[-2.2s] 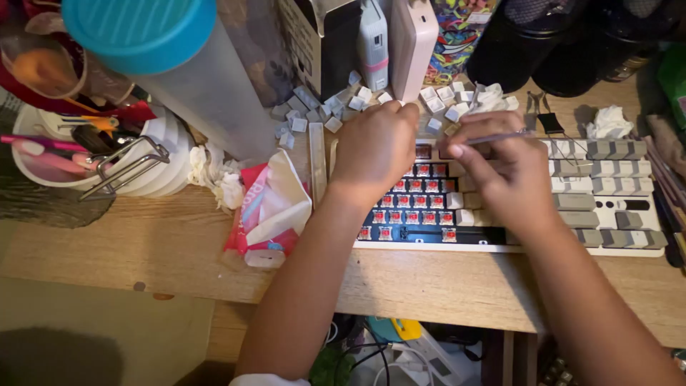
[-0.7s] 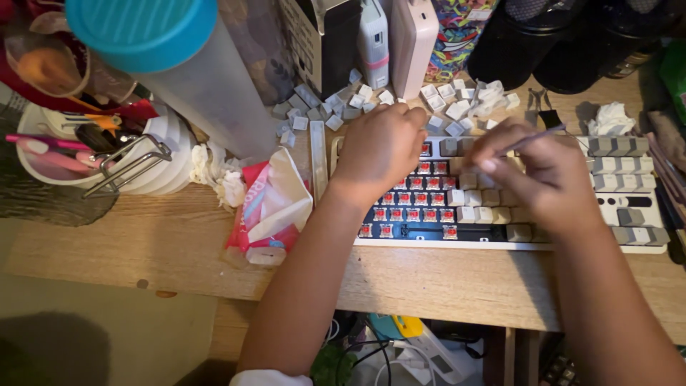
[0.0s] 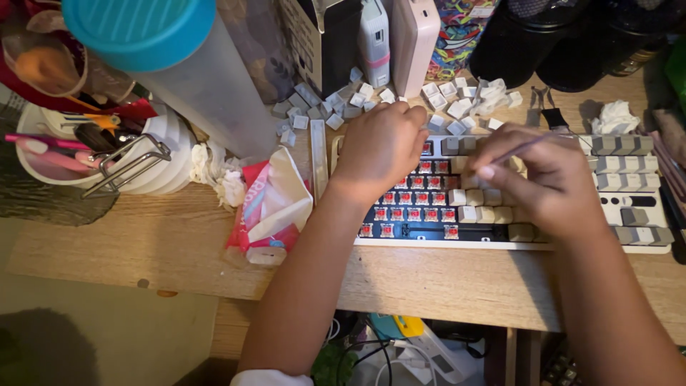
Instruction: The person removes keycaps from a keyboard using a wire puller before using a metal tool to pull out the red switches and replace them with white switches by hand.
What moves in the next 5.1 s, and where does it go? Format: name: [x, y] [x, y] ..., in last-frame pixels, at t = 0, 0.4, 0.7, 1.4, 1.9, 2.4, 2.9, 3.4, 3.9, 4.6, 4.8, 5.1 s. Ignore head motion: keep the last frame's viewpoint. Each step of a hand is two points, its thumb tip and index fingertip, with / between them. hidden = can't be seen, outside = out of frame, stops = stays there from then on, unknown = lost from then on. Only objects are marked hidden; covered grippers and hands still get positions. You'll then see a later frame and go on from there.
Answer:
thin purple brush: [514, 151] [524, 144] [521, 147] [500, 147] [480, 158] [478, 180] [494, 176] [499, 167] [499, 160] [496, 171] [483, 171] [484, 154]
left hand: [424, 133]/[417, 130] [423, 134]/[416, 129] [422, 133]/[418, 129] [424, 133]/[416, 131] [429, 133]/[421, 131] [429, 135]/[420, 134] [427, 132]/[418, 131] [426, 132]/[417, 131] [426, 132]/[416, 131] [433, 139]/[431, 135] [437, 139]/[436, 134] [455, 144]/[449, 141]
right hand: [480, 168]/[478, 171] [491, 156]/[491, 155] [484, 163]/[481, 163] [471, 154]/[466, 159] [458, 170]/[455, 167] [464, 192]/[460, 193] [472, 189]/[474, 196] [465, 182]/[460, 190] [467, 177]/[468, 181] [480, 179]/[479, 188] [473, 185]/[468, 187] [477, 165]/[480, 130]

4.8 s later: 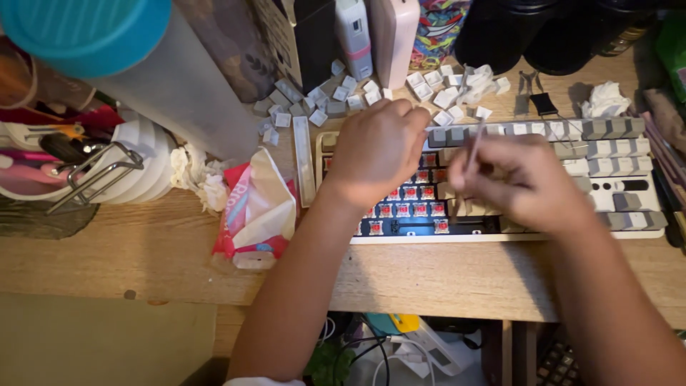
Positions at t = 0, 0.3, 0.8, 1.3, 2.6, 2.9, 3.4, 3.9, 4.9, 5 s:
thin purple brush: [469, 166] [470, 148] [491, 158] stops
black-handled wire keycap and switch puller: [542, 104] [542, 104] [534, 141] [524, 187] [448, 189] [453, 186] [451, 198] [449, 191] [475, 172] [477, 174]
left hand: [422, 135]/[421, 130] [439, 140]/[434, 137] [537, 138]/[533, 134] [512, 196]/[514, 172] [425, 209]/[421, 202] [422, 216]/[417, 206] [415, 219]/[407, 202] [416, 214]/[413, 200] [429, 197]/[422, 169] [428, 201]/[431, 175]
right hand: [461, 181]/[455, 183] [464, 160]/[466, 124] [549, 124]/[555, 96] [585, 195]/[544, 187] [442, 216]/[437, 194] [445, 212]/[442, 190] [443, 221]/[436, 195] [437, 213]/[438, 193] [454, 193]/[463, 170] [455, 197]/[464, 168]

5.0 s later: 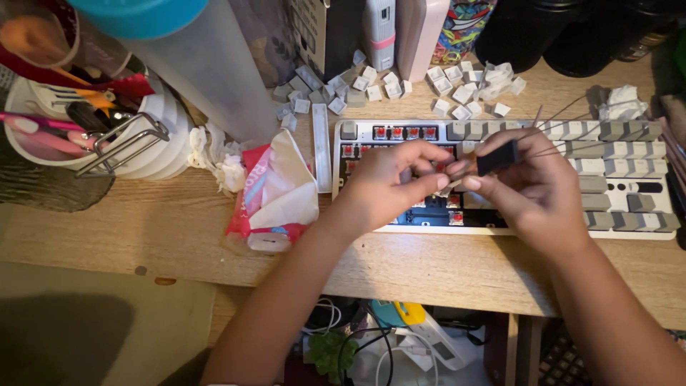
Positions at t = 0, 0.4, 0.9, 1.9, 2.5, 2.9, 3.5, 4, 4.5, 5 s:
thin purple brush: [536, 119] [536, 119] [519, 160] [630, 47] [604, 86] [584, 87] [618, 75] [590, 91] [584, 98] [636, 51]
black-handled wire keycap and switch puller: [497, 159] [537, 117] hidden hidden hidden hidden hidden hidden hidden hidden
red and white keyboard switch: [446, 188] [429, 158] [477, 137] [457, 87] [459, 91] [461, 94] stops
left hand: [445, 184]/[449, 161] [428, 153]/[436, 151] [475, 119]/[488, 124] [442, 74]/[457, 71] [447, 80]/[457, 84] [447, 86]/[457, 83] [446, 92]/[456, 83] [451, 98]/[457, 86] stops
right hand: [473, 181]/[485, 153] [516, 149]/[520, 124] [557, 154]/[540, 127] [625, 37]/[649, 5] [537, 87]/[541, 86] [522, 89]/[527, 89] [552, 73]/[555, 78] [522, 91]/[527, 89] [518, 100]/[521, 98] [570, 65]/[575, 65]

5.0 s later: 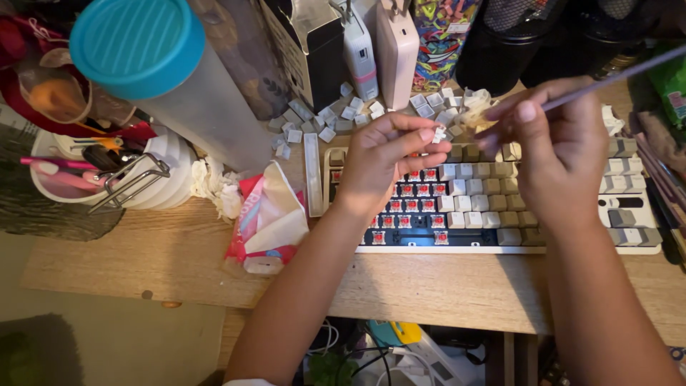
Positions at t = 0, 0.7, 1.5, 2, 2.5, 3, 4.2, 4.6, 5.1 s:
thin purple brush: [573, 95] [547, 137] [554, 136] [573, 125] [563, 123] [568, 106] [576, 107] [566, 118] [567, 125]
red and white keyboard switch: [438, 134] [443, 138] [444, 145] [448, 150] [446, 144] [447, 140] [455, 148] [444, 144] [453, 155]
left hand: [425, 132]/[431, 127] [431, 138]/[437, 130] [431, 141]/[438, 133] [435, 144]/[443, 137] [435, 139]/[442, 132] [433, 141]/[442, 130] [444, 157]/[451, 139] [445, 159]/[446, 126] [450, 165]/[453, 139]
right hand: [526, 105]/[531, 104] [461, 144]/[465, 146] [467, 141]/[474, 137] [483, 122]/[492, 127] [470, 140]/[484, 134] [485, 127]/[504, 119] [496, 122]/[517, 116] [476, 143]/[492, 136] [472, 149]/[491, 141]

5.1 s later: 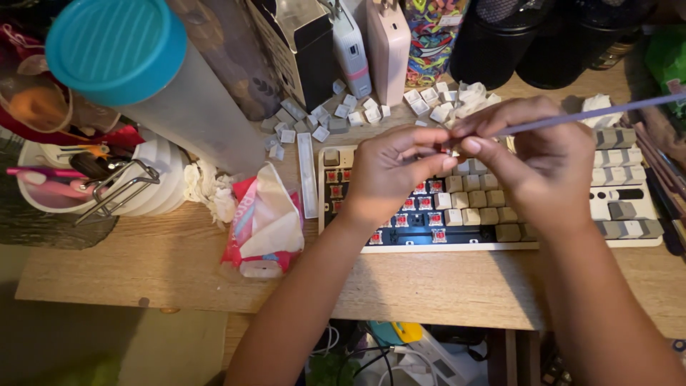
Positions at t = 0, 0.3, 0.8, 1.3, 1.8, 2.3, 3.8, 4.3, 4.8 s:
thin purple brush: [568, 117] [570, 104] [562, 114] [576, 111] [588, 93] [572, 106] [579, 102] [566, 127] [561, 116]
red and white keyboard switch: [451, 150] [453, 151] [446, 148] [447, 142] [449, 148] [446, 147] [442, 142] stops
right hand: [471, 144]/[490, 135] [490, 126]/[513, 120] [469, 155]/[482, 142] [477, 133]/[488, 126] [489, 127]/[508, 117] [481, 131]/[493, 127] [486, 122]/[500, 121] [468, 143]/[476, 145] [469, 145]/[481, 143]

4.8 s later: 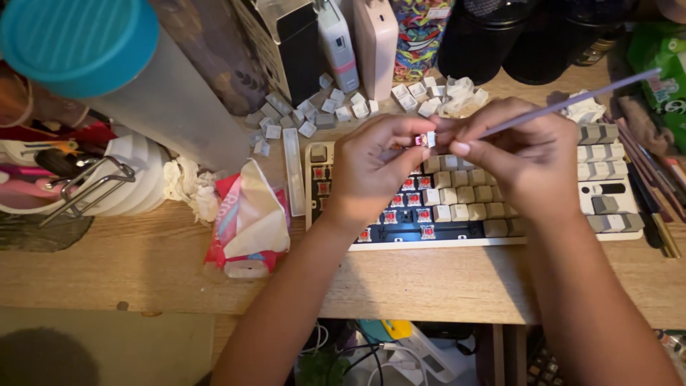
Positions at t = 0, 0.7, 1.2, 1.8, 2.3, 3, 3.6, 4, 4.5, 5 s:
thin purple brush: [549, 109] [561, 102] [542, 107] [457, 125] [434, 156] [442, 154] [438, 161] stops
red and white keyboard switch: [426, 139] [428, 143] [425, 141] [410, 199] [407, 200] [395, 207] [410, 220] [407, 221] [409, 225] [410, 227]
left hand: [427, 149]/[432, 125] [433, 155]/[433, 130] [427, 154]/[432, 126] [400, 208]/[412, 186] [404, 210]/[412, 188] [402, 218]/[405, 200] [407, 229]/[410, 211] [405, 223]/[405, 216] [408, 230]/[411, 227] [398, 224]/[412, 220]
right hand: [456, 140]/[468, 138] [462, 133]/[473, 128] [456, 147]/[461, 140] [439, 166]/[425, 161] [428, 199]/[418, 194] [434, 191]/[422, 185] [429, 200]/[420, 196] [428, 201]/[421, 198] [429, 203]/[420, 198] [429, 204]/[416, 194]

